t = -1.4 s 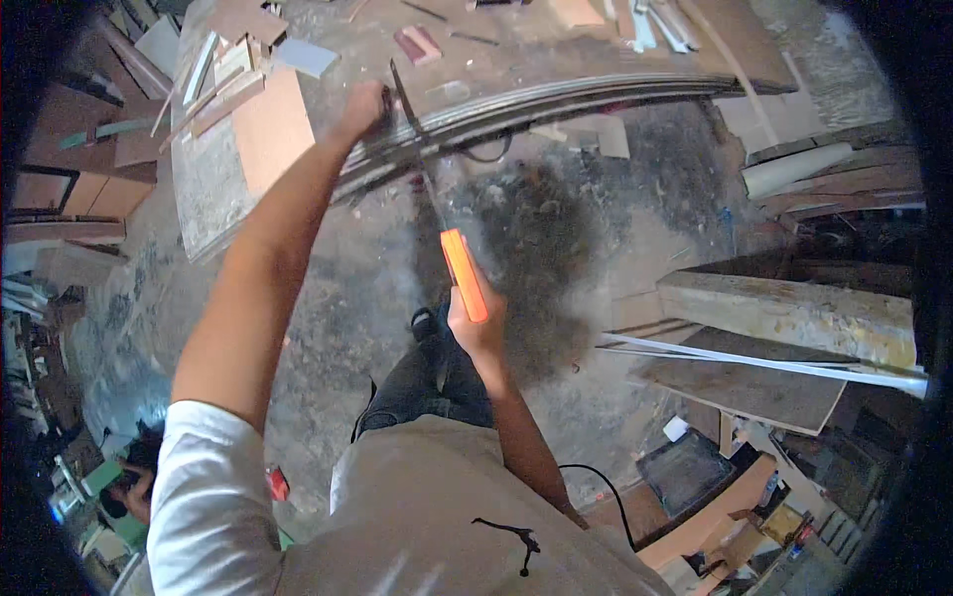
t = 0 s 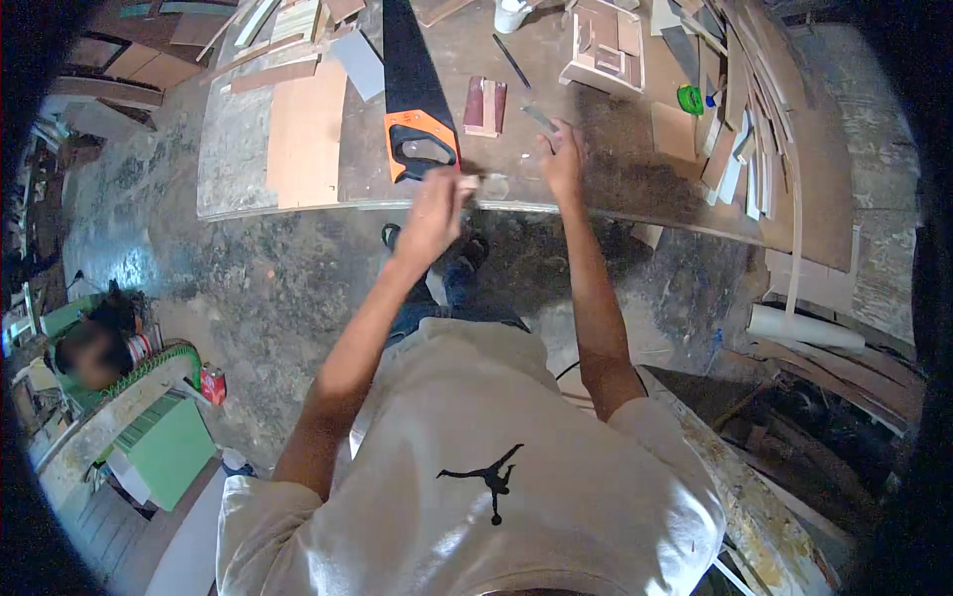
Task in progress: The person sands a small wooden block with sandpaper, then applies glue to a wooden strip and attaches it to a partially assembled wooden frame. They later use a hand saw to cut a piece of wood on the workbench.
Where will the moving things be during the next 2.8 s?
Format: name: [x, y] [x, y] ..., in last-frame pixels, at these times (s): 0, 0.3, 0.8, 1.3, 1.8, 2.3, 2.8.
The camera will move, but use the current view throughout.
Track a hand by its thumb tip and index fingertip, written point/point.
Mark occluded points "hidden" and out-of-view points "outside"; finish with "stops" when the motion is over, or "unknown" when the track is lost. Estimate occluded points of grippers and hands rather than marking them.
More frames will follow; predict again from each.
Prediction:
hand saw with orange and black handle: [414, 92] [392, 86] [374, 93] stops
small wooden strip: [469, 182] [448, 164] [444, 170] [441, 170] stops
thin metal blade: [539, 118] [541, 121] [533, 129] [454, 164] [449, 159] [442, 161] [444, 151]
left hand: [462, 192]/[458, 179] [441, 180]/[441, 162] [445, 175]/[439, 167] [446, 174]/[440, 167] [439, 173]/[438, 166] [438, 173]/[438, 163] [440, 170]/[438, 158]
right hand: [539, 140]/[553, 120] [540, 134]/[554, 115] [539, 139]/[545, 128] [462, 184]/[465, 167] [457, 184]/[455, 165] [456, 181]/[450, 166] [455, 177]/[450, 159]

